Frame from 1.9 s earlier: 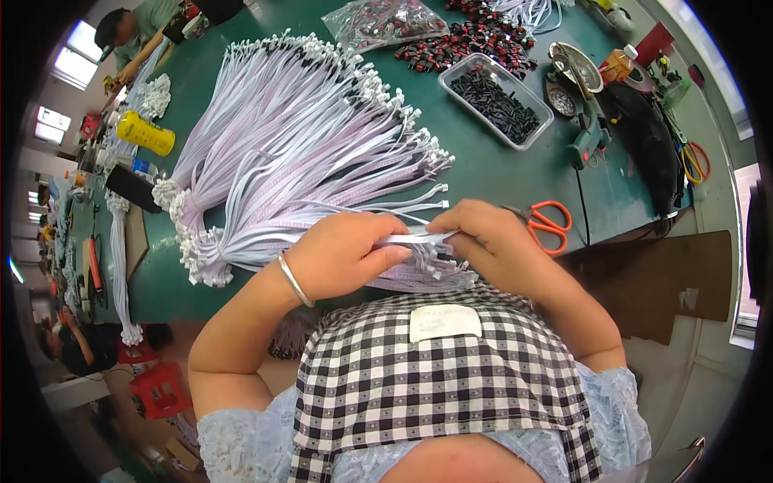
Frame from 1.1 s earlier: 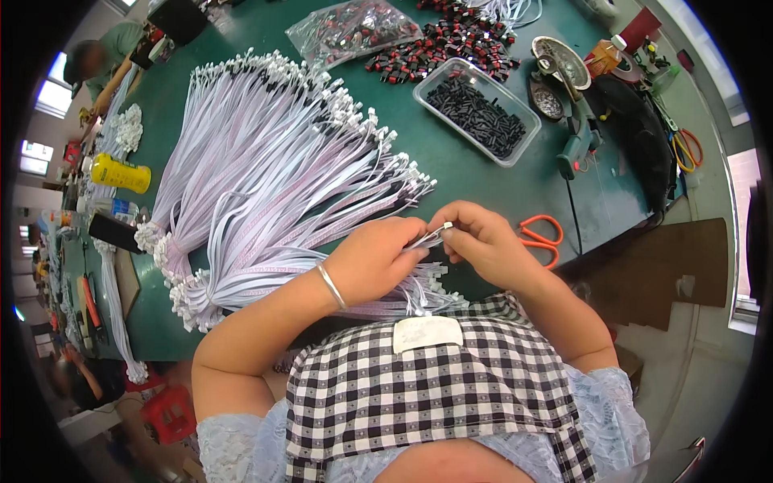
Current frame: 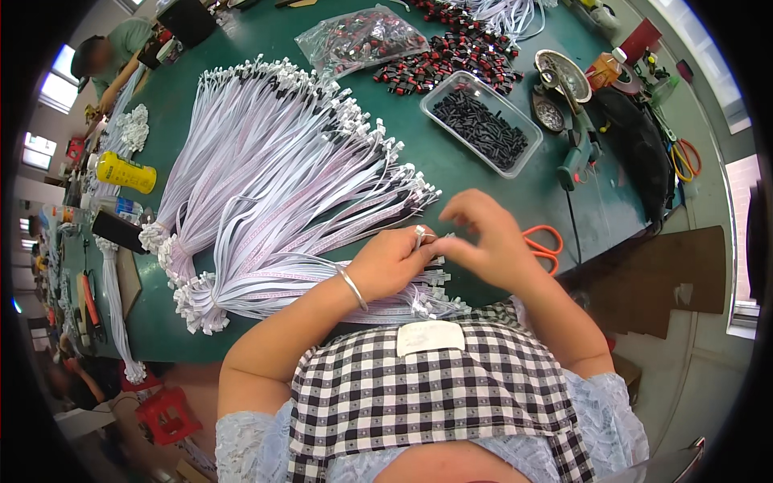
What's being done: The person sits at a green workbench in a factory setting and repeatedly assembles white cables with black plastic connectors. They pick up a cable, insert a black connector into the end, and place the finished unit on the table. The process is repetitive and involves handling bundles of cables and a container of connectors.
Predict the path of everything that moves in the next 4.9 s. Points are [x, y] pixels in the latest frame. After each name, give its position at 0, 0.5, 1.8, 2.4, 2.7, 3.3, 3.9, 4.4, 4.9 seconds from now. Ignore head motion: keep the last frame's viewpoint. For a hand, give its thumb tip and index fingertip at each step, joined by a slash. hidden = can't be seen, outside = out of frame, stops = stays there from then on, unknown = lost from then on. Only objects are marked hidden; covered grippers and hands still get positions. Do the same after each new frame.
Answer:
white ribbon cable: [425, 239] [430, 239] [430, 263] [426, 243] [429, 248] [438, 264] [432, 247] [433, 250] [438, 253]
left hand: [434, 251]/[432, 251] [426, 245]/[426, 244] [440, 266]/[432, 257] [425, 251]/[423, 246] [429, 253]/[424, 250] [438, 271]/[429, 269] [424, 248]/[425, 246] [429, 252]/[426, 249] [433, 261]/[429, 255]
right hand: [442, 230]/[453, 226] [445, 220]/[451, 211] [446, 263]/[455, 253] [433, 232]/[430, 239] [438, 245]/[443, 246] [455, 262]/[461, 253] [484, 141]/[483, 134] [494, 146]/[495, 140] [468, 130]/[470, 121]

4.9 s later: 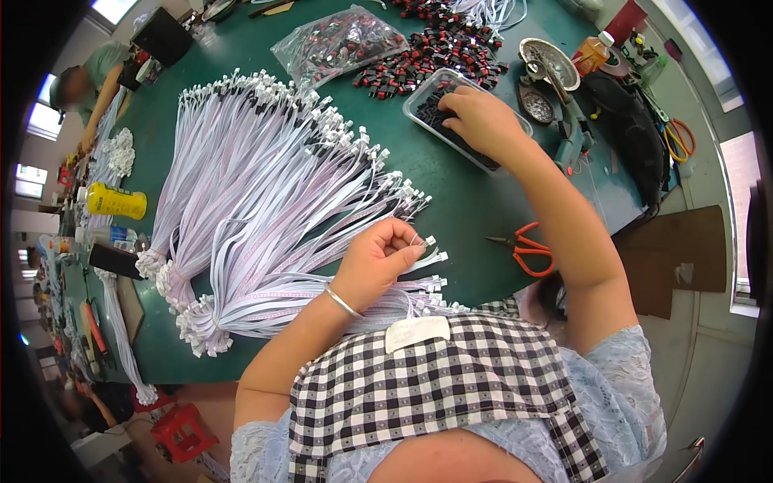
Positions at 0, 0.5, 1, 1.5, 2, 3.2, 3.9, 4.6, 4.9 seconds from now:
white ribbon cable: [424, 243] [423, 243] [422, 243] [423, 245] [422, 246] [420, 244] [424, 263] [413, 266] [417, 254]
small black connector sleeve: hidden hidden hidden hidden [426, 237] [424, 239] [427, 256] [418, 254] [414, 253]
left hand: [419, 251]/[415, 245] [417, 244]/[416, 242] [418, 249]/[414, 243] [420, 251]/[417, 247] [420, 250]/[416, 248] [420, 252]/[415, 250] [419, 275]/[417, 243] [411, 272]/[418, 231] [405, 260]/[419, 219]
right hand: [451, 120]/[453, 110] [469, 117]/[464, 112] [470, 199]/[456, 190] [466, 206]/[459, 198] [435, 240]/[427, 233] [433, 239]/[427, 231] [441, 260]/[438, 254] [425, 265]/[422, 259] [434, 259]/[431, 245]

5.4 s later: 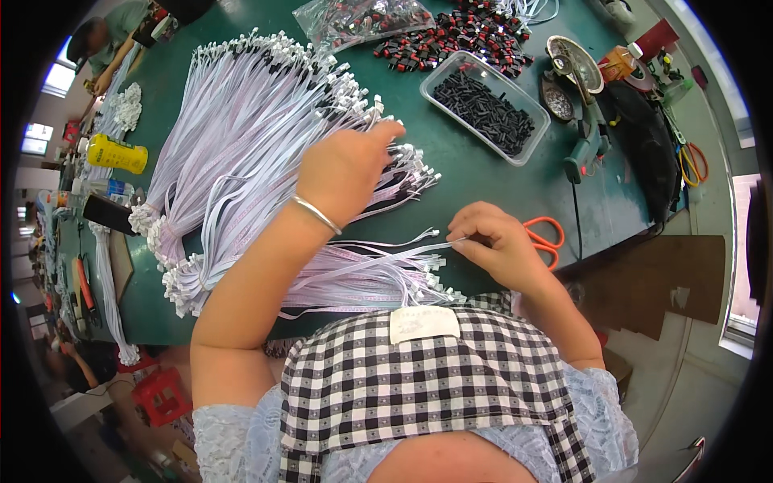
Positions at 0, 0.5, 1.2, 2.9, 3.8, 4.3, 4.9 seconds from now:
white ribbon cable: [429, 248] [433, 251] [439, 237] [438, 236] [438, 234] [439, 235] [431, 235]
left hand: [381, 156]/[394, 135] [413, 234]/[430, 201] [432, 241]/[433, 238] [432, 246]/[432, 238] [433, 249]/[433, 239] [432, 250]/[434, 240] [425, 261]/[434, 220]
right hand: [457, 244]/[454, 239] [450, 249]/[445, 246] [494, 121]/[490, 112] [457, 236]/[454, 225] [452, 237]/[451, 229] [456, 239]/[453, 232] [457, 243]/[456, 238]

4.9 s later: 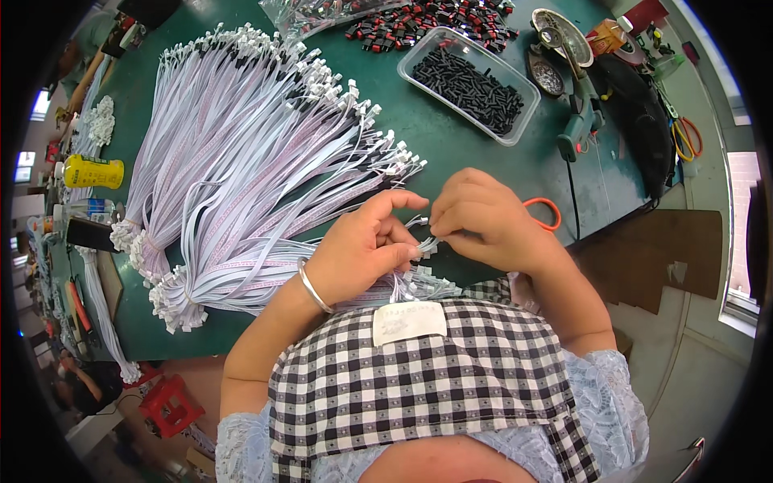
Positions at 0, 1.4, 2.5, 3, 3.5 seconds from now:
white ribbon cable: [417, 225] [371, 154] hidden hidden hidden
left hand: [412, 253]/[419, 208] [367, 164]/[367, 147] [400, 229]/[401, 226] [401, 225]/[400, 221] [399, 224]/[400, 219]
right hand: [446, 231]/[443, 227] [487, 103]/[482, 93] [474, 159]/[458, 146] [432, 218]/[428, 208] [422, 218]/[420, 209]

